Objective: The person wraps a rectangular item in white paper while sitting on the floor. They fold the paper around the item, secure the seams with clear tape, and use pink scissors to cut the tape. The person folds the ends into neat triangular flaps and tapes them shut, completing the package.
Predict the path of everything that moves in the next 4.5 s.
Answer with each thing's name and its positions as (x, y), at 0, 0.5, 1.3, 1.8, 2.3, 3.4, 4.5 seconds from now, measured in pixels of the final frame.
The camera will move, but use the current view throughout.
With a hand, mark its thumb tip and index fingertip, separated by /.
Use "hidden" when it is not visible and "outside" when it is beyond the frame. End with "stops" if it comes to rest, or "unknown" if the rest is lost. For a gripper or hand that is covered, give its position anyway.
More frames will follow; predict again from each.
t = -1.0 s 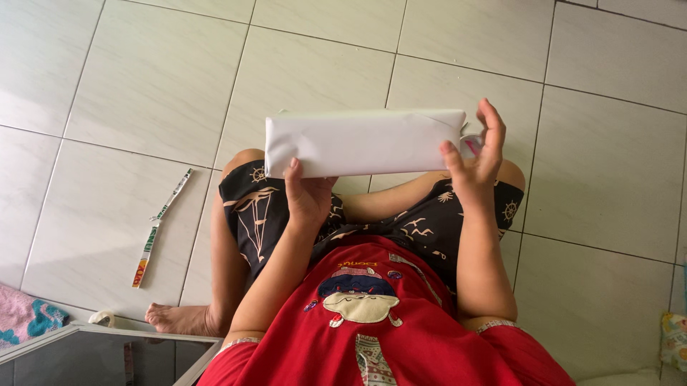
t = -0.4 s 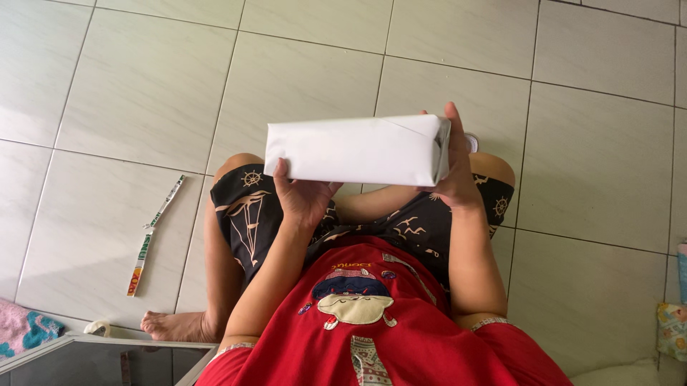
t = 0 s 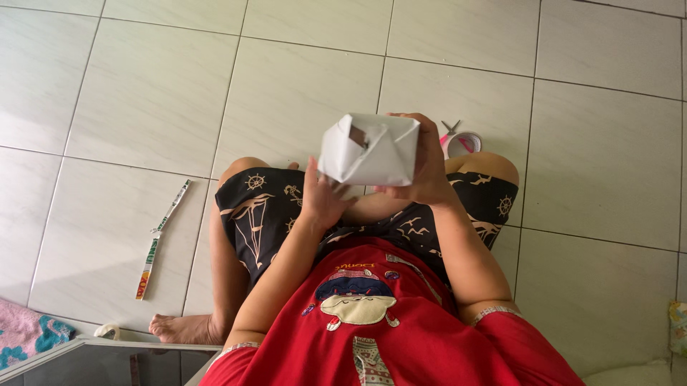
left hand: (310, 162)/(334, 162) (360, 197)/(331, 109) (315, 201)/(298, 142) (301, 202)/(300, 152) (303, 193)/(286, 133) (382, 173)/(347, 92) (286, 154)/(295, 140)
right hand: (381, 193)/(404, 118) (372, 188)/(382, 122) (429, 186)/(475, 98) (439, 201)/(458, 116) (428, 201)/(450, 123) (399, 165)/(416, 80) (447, 152)/(433, 118)

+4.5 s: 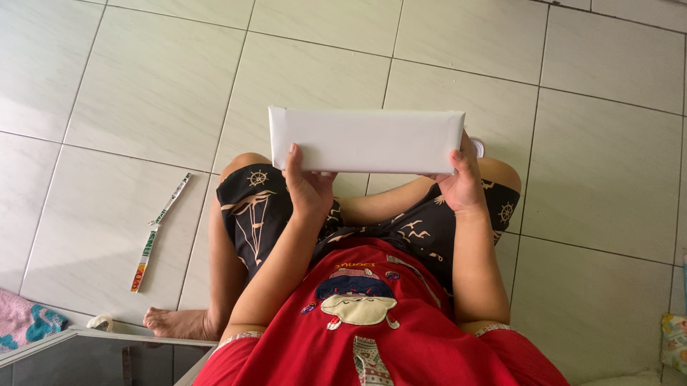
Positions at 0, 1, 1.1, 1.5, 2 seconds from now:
box wrapped in white paper: (367, 140) (383, 165) (383, 165) (370, 166) (358, 183)
left hand: (293, 149)/(302, 136) (301, 211)/(307, 171) (301, 212)/(306, 171) (291, 213)/(291, 164) (289, 217)/(293, 163)
right hand: (455, 153)/(441, 119) (459, 202)/(487, 134) (459, 202)/(487, 131) (457, 207)/(473, 136) (450, 140)/(433, 138)

